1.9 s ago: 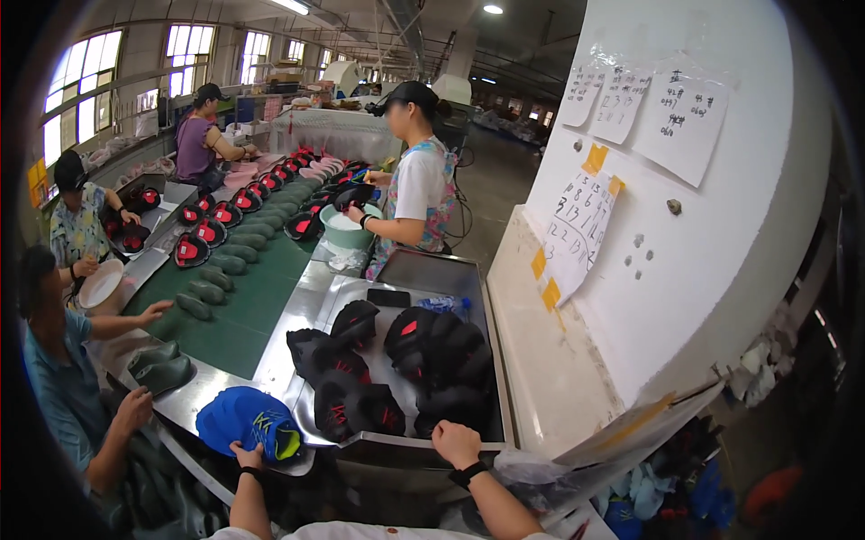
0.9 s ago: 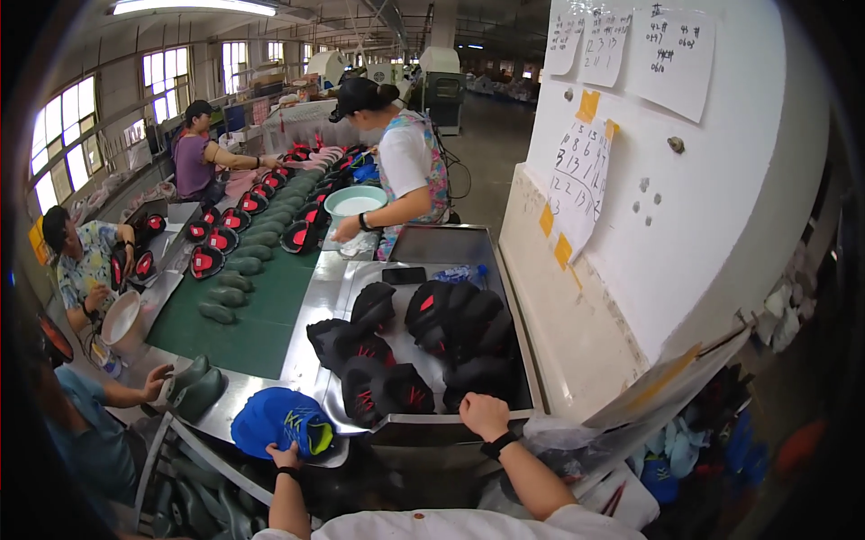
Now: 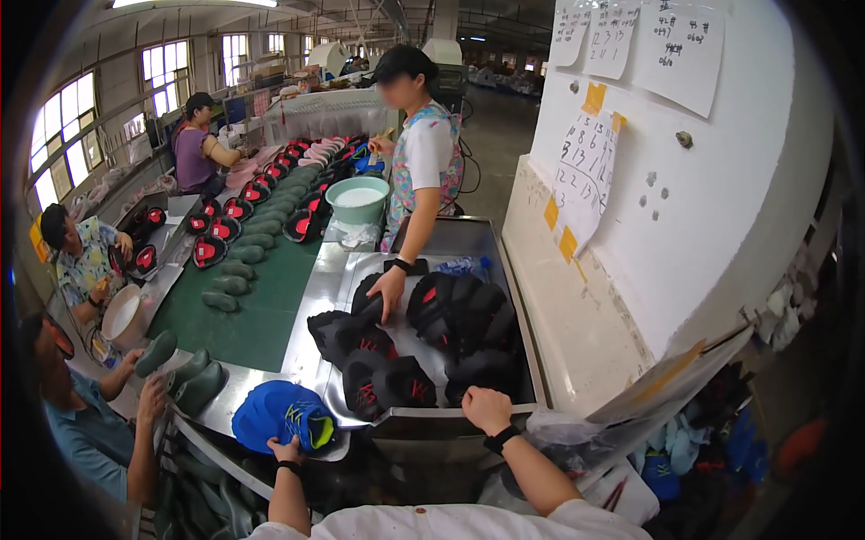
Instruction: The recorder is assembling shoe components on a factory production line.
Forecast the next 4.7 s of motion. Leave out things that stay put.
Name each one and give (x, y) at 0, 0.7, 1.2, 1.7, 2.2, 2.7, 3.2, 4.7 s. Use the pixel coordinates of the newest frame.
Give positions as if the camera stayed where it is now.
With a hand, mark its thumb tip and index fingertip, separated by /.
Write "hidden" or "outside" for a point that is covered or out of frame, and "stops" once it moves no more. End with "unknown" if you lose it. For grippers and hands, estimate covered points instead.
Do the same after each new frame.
left hand: (294, 438)/(277, 436) (295, 439)/(277, 438) (296, 438)/(278, 437) (271, 428)/(256, 420) (290, 425)/(275, 419) (529, 526)/(543, 507) (553, 530)/(571, 519) (542, 508)/(561, 502)
right hand: (467, 394)/(473, 398) (467, 394)/(473, 399) (469, 395)/(474, 399) (466, 395)/(473, 400) (465, 395)/(469, 397) (470, 378)/(469, 384) (451, 288)/(442, 290) (408, 320)/(403, 311)

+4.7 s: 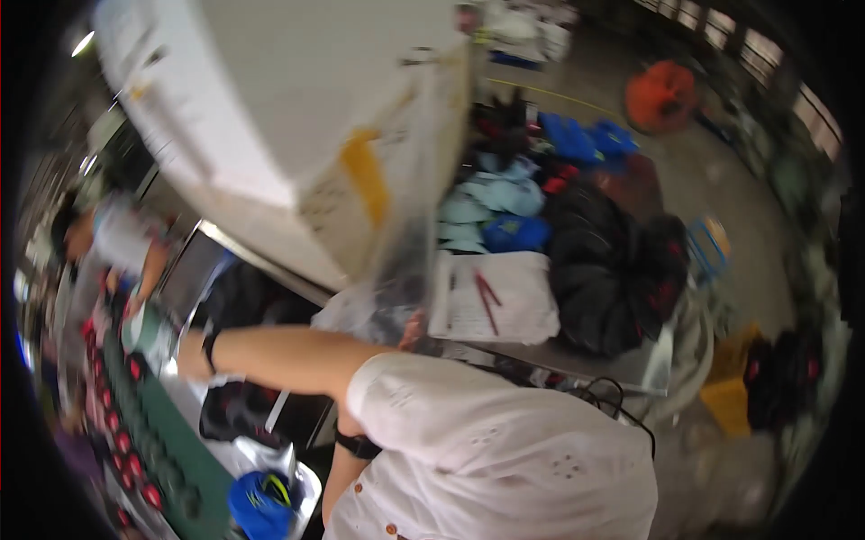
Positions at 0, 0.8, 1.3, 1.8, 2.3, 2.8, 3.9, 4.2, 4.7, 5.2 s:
stack of black shoe uppers with red laces: (257, 416) (257, 416) (257, 416) (256, 426) (278, 412) (235, 393) (227, 396) stops
left hand: (388, 396)/(398, 375) (342, 444)/(342, 436) (298, 524)/(293, 534) (273, 508)/(274, 535) (287, 511)/(293, 535) (294, 510)/(300, 533) stops
right hand: (200, 378)/(196, 374) (306, 390)/(287, 382) (302, 394)/(281, 383) (262, 403)/(235, 410) (282, 420)/(281, 429) (220, 388)/(213, 389) (291, 300)/(252, 284) (299, 309)/(260, 295) (292, 315)/(260, 299) (295, 327)/(262, 305)

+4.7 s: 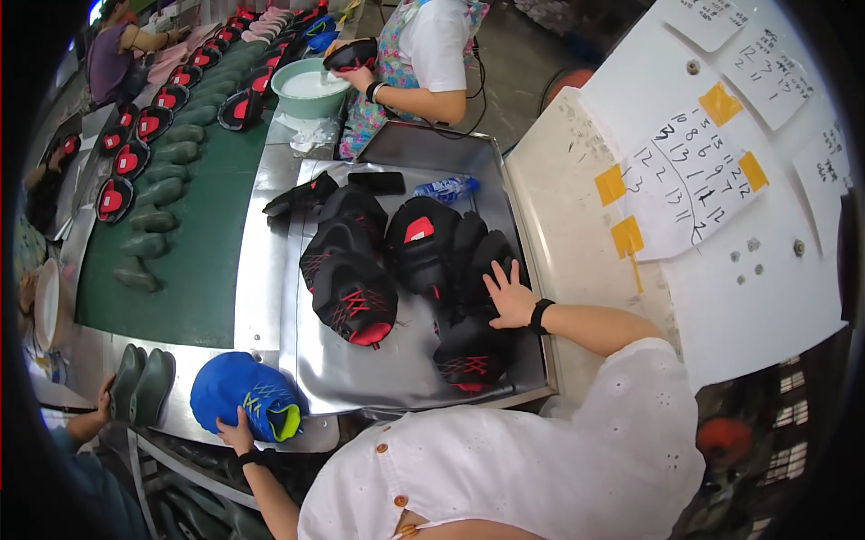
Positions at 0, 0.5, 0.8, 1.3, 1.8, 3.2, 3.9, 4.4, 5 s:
right hand: (496, 326)/(488, 277) (493, 341)/(481, 281) (497, 342)/(476, 286) (490, 324)/(467, 291) (474, 315)/(460, 306) (473, 311)/(456, 302) (470, 315)/(452, 310) (468, 315)/(449, 309) (466, 309)/(448, 302)

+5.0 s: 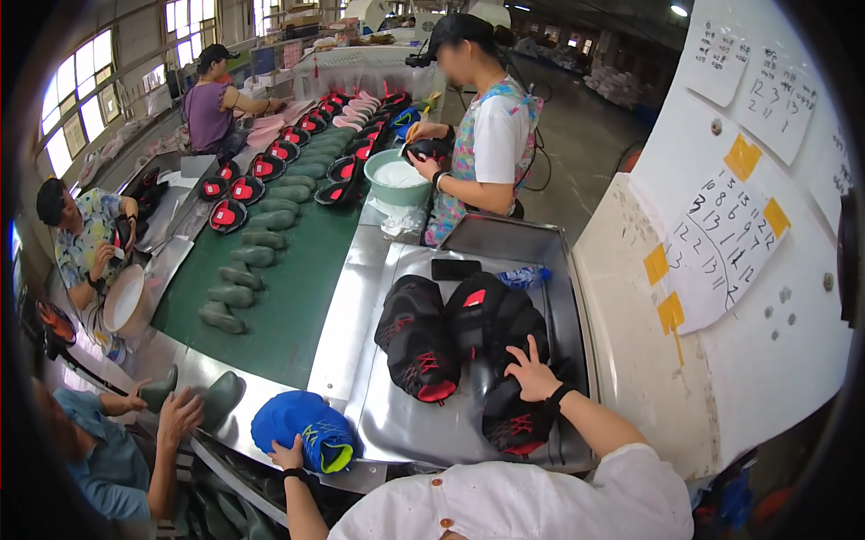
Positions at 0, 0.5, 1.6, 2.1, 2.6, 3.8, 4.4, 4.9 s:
stack of black shoe uppers with red laces: (518, 417) (514, 417) (536, 417) (536, 417) (523, 418) (520, 418) (505, 394) (493, 386)
left hand: (300, 437)/(270, 439) (300, 436)/(270, 438) (306, 449)/(290, 452) (307, 449)/(292, 455) (306, 462)/(285, 466) (348, 453)/(341, 441) (361, 458)/(360, 451) (353, 469)/(345, 460)
right hand: (526, 384)/(510, 376) (510, 389)/(500, 364) (428, 419)/(418, 404) (534, 360)/(558, 324) (533, 357)/(569, 337) (544, 427)/(538, 390) (522, 388)/(530, 368) (512, 393)/(520, 353)

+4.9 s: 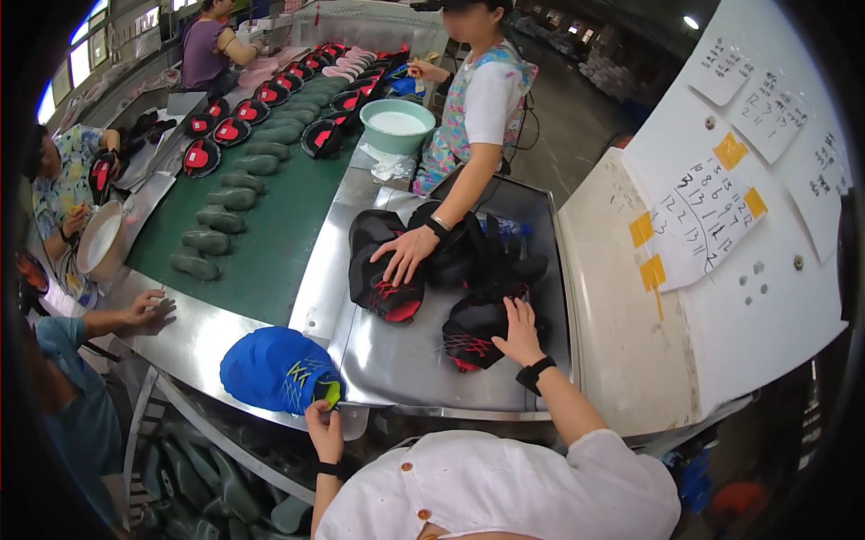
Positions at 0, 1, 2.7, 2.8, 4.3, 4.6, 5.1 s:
left hand: (335, 414)/(327, 405) (312, 406)/(289, 388) (226, 323)/(213, 299) (275, 361)/(268, 342) outside outside outside
right hand: (496, 340)/(506, 300) (511, 443)/(517, 412) (473, 491)/(483, 469) (478, 498)/(488, 479) outside outside outside

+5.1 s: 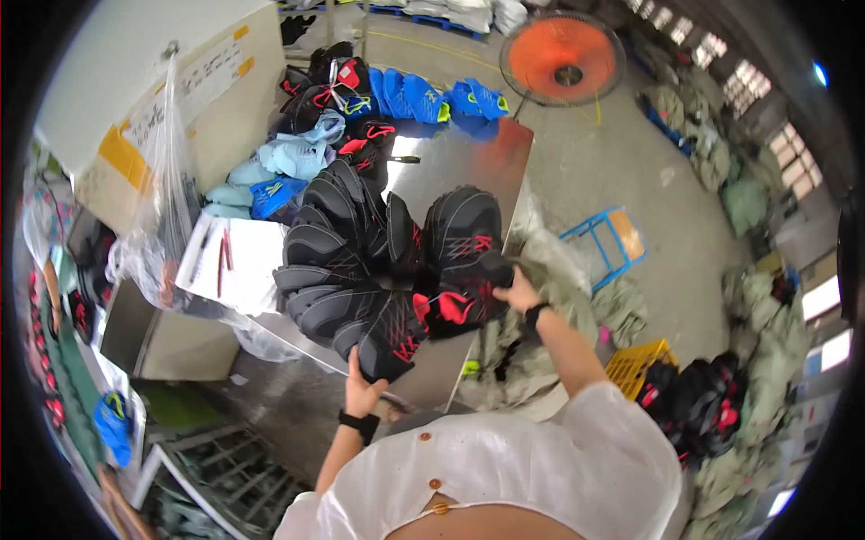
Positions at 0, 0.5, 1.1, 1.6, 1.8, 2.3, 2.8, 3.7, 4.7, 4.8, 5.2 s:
long curved stack of black shoe uppers: (354, 321) (365, 330) (377, 313) (400, 301) (400, 321) (407, 342) stops
short stack of black shoe uppers with red laces: (464, 256) (464, 266) (462, 257) (459, 228) (454, 221) (496, 253) stops
black shoe upper with red lining: (401, 236) (401, 236) (401, 236) (401, 236) (401, 236) (401, 236) (434, 213) (383, 218) (394, 206) stops
left hand: (382, 382)/(354, 345) (377, 383)/(344, 349) (361, 349)/(348, 320) (399, 344)/(389, 307) (410, 371)/(402, 335) (378, 276)/(375, 237) (356, 211)/(362, 187) (366, 247)/(356, 243) (385, 230)/(378, 234) (381, 232)/(377, 236) (385, 245)/(388, 239)
right hand: (494, 289)/(504, 260) (497, 263)/(473, 277) (473, 311)/(470, 323) (470, 269)/(454, 270) (507, 214)/(506, 210) (428, 208)/(405, 193) (433, 229)/(425, 207) (402, 270)/(390, 253) (392, 226)/(394, 230) (391, 226)/(392, 229) (399, 218)/(407, 227)

